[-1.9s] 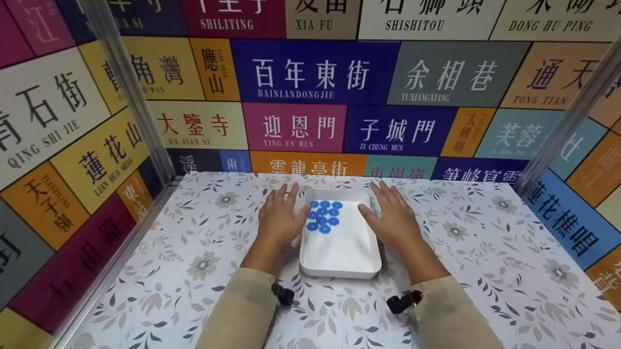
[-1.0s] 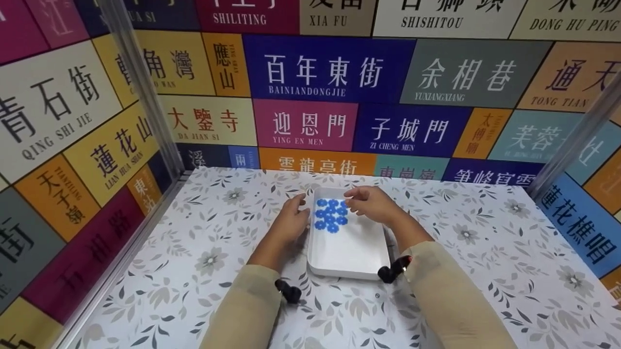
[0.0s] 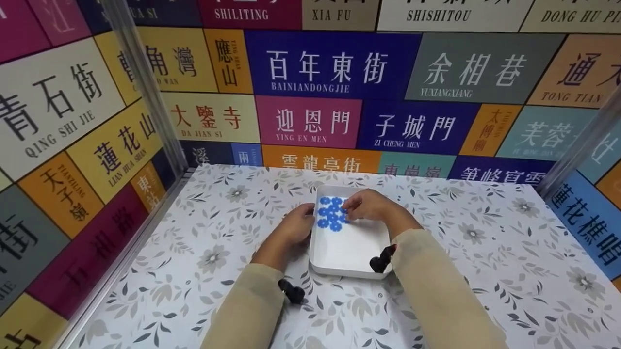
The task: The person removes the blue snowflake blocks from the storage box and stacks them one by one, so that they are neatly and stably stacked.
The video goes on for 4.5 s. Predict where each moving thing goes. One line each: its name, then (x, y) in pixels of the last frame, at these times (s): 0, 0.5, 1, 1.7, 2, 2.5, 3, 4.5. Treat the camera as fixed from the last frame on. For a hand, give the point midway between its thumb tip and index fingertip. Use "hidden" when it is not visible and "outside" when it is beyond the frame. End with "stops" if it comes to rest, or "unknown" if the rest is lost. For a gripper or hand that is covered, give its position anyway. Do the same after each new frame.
blue snowflake block: (344, 218) (343, 218) (342, 217) (342, 216) (342, 216) (343, 215) (347, 208) (403, 226)
right hand: (351, 210) (350, 215) (350, 215) (350, 215) (351, 214) (352, 212) (356, 201) (412, 217)

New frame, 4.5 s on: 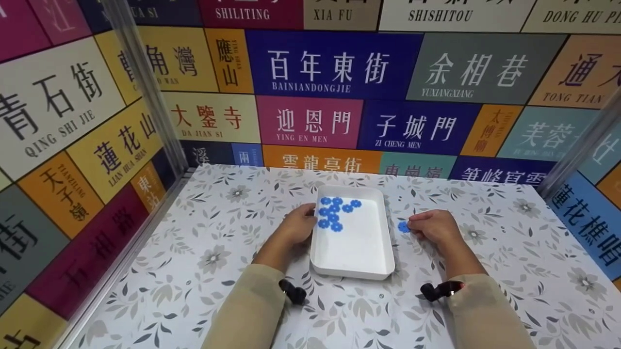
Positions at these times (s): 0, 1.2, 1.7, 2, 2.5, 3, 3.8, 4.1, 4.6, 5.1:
blue snowflake block: (355, 204) (355, 204) (355, 204) (355, 204) (355, 204) (356, 203) (363, 195) (381, 199) (405, 216) (405, 224)
right hand: (413, 218) (377, 193) (366, 184) (363, 188) (362, 197) (360, 198) (371, 187) (390, 190) (415, 209) (415, 217)

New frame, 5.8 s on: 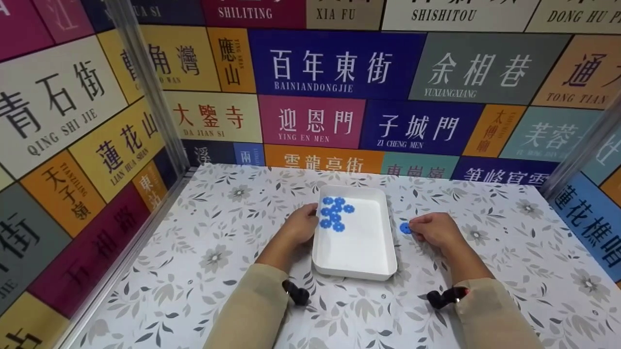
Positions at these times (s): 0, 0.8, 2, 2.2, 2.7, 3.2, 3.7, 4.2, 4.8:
blue snowflake block: (348, 208) (348, 208) (348, 208) (348, 208) (347, 208) (351, 205) (352, 191) (391, 203) (407, 222)
right hand: (415, 221) (405, 204) (356, 196) (357, 198) (354, 204) (357, 201) (361, 184) (400, 195) (416, 215)

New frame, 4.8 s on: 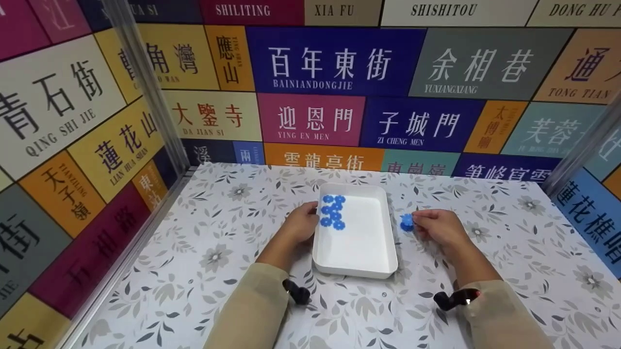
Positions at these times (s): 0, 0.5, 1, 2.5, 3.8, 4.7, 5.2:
blue snowflake block: (339, 225) (339, 225) (339, 225) (339, 225) (338, 226) (341, 214) (379, 208)
right hand: (417, 212) (418, 217) (417, 217) (348, 207) (345, 222) (349, 208) (387, 201)

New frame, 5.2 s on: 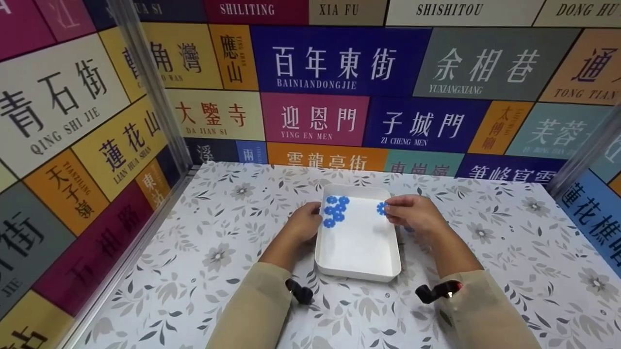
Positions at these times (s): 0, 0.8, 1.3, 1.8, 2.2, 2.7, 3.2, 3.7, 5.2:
blue snowflake block: (382, 208) (410, 224) stops
right hand: (390, 202) (420, 218) (420, 219) (420, 213) (410, 205) (378, 198) (352, 192) (348, 201) (345, 213)

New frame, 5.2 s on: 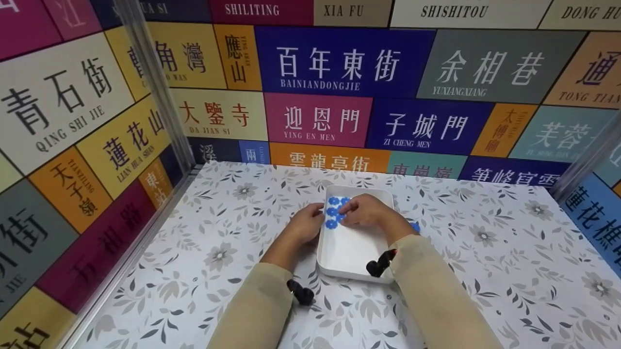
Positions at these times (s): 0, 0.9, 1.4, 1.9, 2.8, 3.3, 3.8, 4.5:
blue snowflake block: (341, 217) (348, 202) (389, 211) (413, 220) (412, 227) (411, 228) (411, 228) hidden
right hand: (347, 214) (357, 194) (397, 202) (421, 211) (424, 218) (424, 210) (394, 197) (356, 187)

